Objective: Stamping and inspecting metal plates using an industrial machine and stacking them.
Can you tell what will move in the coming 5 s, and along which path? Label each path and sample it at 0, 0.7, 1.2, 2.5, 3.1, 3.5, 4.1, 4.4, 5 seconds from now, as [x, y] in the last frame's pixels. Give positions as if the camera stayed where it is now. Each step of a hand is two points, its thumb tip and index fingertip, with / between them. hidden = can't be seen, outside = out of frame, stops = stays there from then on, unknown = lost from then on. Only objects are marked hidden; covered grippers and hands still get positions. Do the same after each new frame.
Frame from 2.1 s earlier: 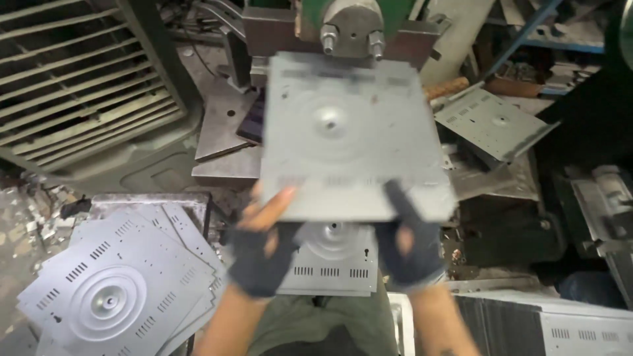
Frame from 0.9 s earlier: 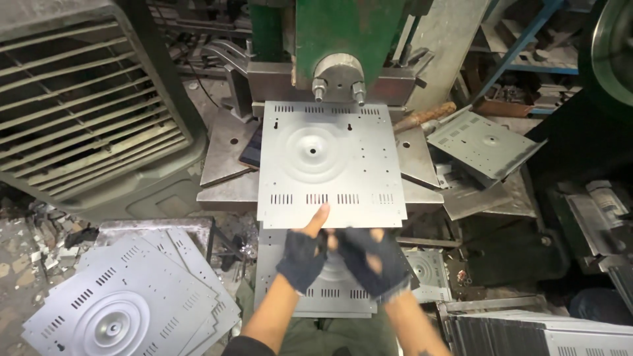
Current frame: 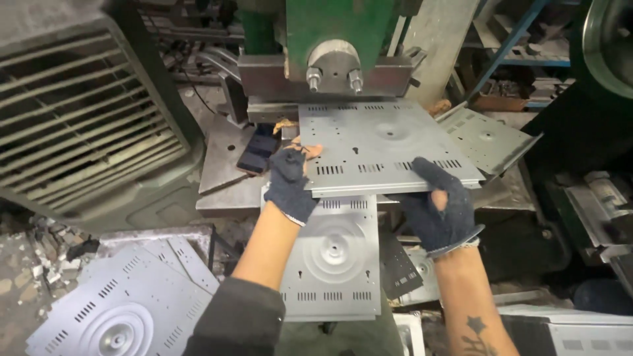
slotted square metal plate: [378, 145] [332, 164] hidden [339, 276] stops
slotted square metal plate: [124, 324] [124, 324] [124, 324] [363, 152] [345, 153] [343, 165] [385, 154] [358, 153] [341, 167]
left hand: [328, 150]/[316, 144] [285, 176]/[276, 167] [148, 351]/outside [334, 216]/[337, 198] [347, 181]/[344, 180] [333, 204]/[341, 217] [309, 159]/[318, 144] [285, 150]/[297, 143] [293, 168]/[280, 159]
right hand: [401, 195]/[419, 168] [342, 232]/[357, 206] unknown

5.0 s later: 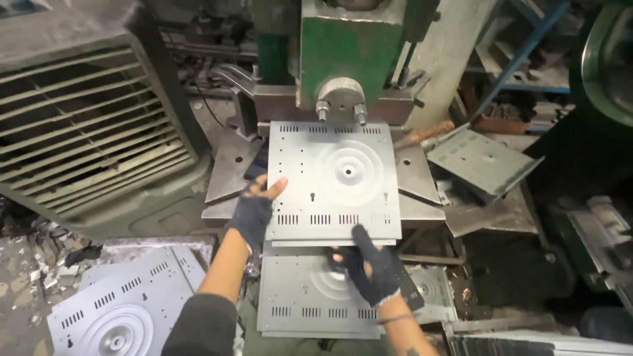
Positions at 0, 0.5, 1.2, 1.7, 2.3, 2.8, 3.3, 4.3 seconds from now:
slotted square metal plate: [332, 182] [331, 267] [323, 278] stops
slotted square metal plate: [127, 321] [127, 321] [128, 343] outside outside [308, 224] [373, 163] [338, 185]
left hand: [288, 182]/[276, 176] [209, 244]/[196, 233] outside outside outside [234, 228]/[232, 190] [318, 171]/[324, 154] [329, 228]/[336, 228]
right hand: [349, 250]/[350, 229] [369, 326]/[364, 306] [351, 314]/[340, 325] [364, 323]/[354, 327] [350, 335]/[342, 341] [345, 329]/[346, 298] [382, 206]/[401, 179] [349, 268]/[352, 250]

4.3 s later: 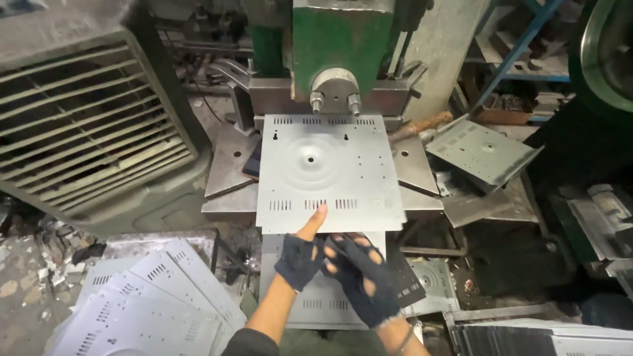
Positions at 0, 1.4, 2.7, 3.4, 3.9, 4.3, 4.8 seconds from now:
slotted square metal plate: [328, 172] [320, 168] [323, 285] stops
slotted square metal plate: [129, 328] [129, 328] [323, 194] [335, 159] [351, 182] [346, 177] [362, 152]
left hand: [320, 215]/[327, 215] [167, 285]/[163, 273] [267, 227]/[269, 207] [330, 225]/[335, 206] [336, 229]/[342, 240] [283, 199]/[293, 193] [302, 157]/[305, 151]
right hand: [339, 253]/[342, 235] [325, 219]/[345, 196] [348, 267]/[345, 256] [339, 207]/[359, 185] [369, 287]/[373, 257] [383, 240]/[397, 216] [389, 201]/[406, 173]

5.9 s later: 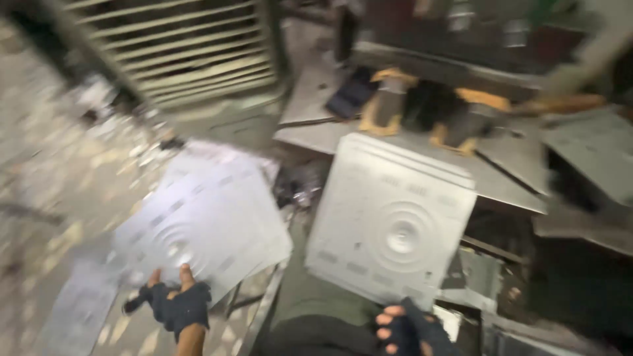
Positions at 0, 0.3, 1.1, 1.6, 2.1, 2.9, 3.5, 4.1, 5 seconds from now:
slotted square metal plate: [193, 237] [193, 237] [150, 241] [83, 234] [313, 145] [509, 101] [505, 115] [513, 213] [512, 124]
left hand: [186, 267]/[161, 274] [173, 302]/[178, 298] [162, 318]/[140, 307] [102, 291]/[94, 291] [237, 229]/[236, 245] [447, 146]/[443, 172] [436, 152]/[436, 173] [371, 167]/[364, 142] [401, 100]/[400, 103]
right hand: [411, 299]/[389, 309] [413, 278]/[391, 284] [402, 284]/[385, 288] [394, 277]/[380, 284] [393, 258]/[365, 221] [463, 175]/[498, 159] [436, 200]/[463, 178] [566, 309]/[543, 262] [487, 192]/[525, 172]

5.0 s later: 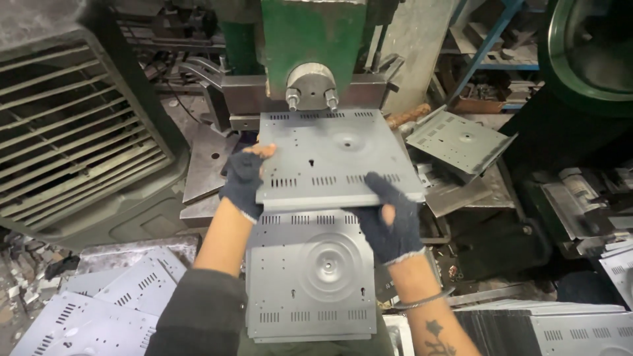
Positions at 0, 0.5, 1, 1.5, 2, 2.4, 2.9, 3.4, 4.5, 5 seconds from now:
slotted square metal plate: [334, 158] [324, 225] [314, 288] [314, 288] [314, 288] [314, 288] [314, 288] [314, 288] [314, 288] hidden
slotted square metal plate: [89, 331] [89, 331] outside [239, 221] [336, 158] [330, 159] [330, 167] [336, 178] [326, 174] [317, 289]
left hand: [272, 152]/[275, 153] [184, 282]/[174, 267] outside [193, 308]/[187, 297] [287, 221]/[270, 181] [319, 198]/[308, 163] [320, 210]/[333, 204] [272, 183]/[274, 168] [276, 184]/[271, 180] outside

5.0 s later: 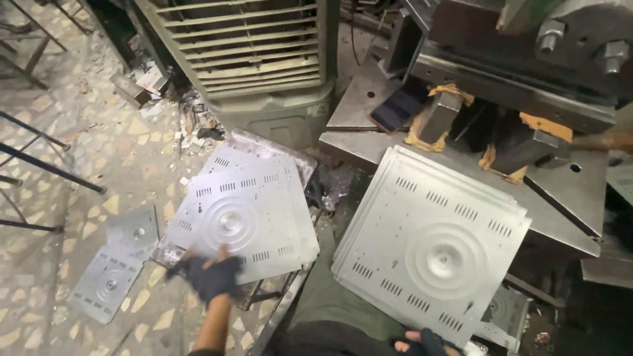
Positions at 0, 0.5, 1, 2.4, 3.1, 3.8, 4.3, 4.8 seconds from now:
slotted square metal plate: [244, 223] [224, 189] [500, 151] [567, 222] [547, 141] [484, 165] [424, 259] [424, 259]
slotted square metal plate: hidden [271, 220] [271, 220] [271, 220] [271, 220] [271, 220] [271, 220] [222, 232]
left hand: [231, 247]/[222, 253] [172, 237]/[166, 225] [415, 209]/[416, 191] [442, 180]/[470, 171] [468, 124]/[465, 119] [428, 157]/[422, 150] [246, 246]/[236, 242] [167, 260]/[168, 280]
right hand: [426, 333]/[411, 335] [421, 302]/[405, 300] [515, 250]/[513, 236] outside [585, 209]/outside [522, 260]/[521, 248] [464, 325]/[434, 323] [434, 293]/[409, 292]

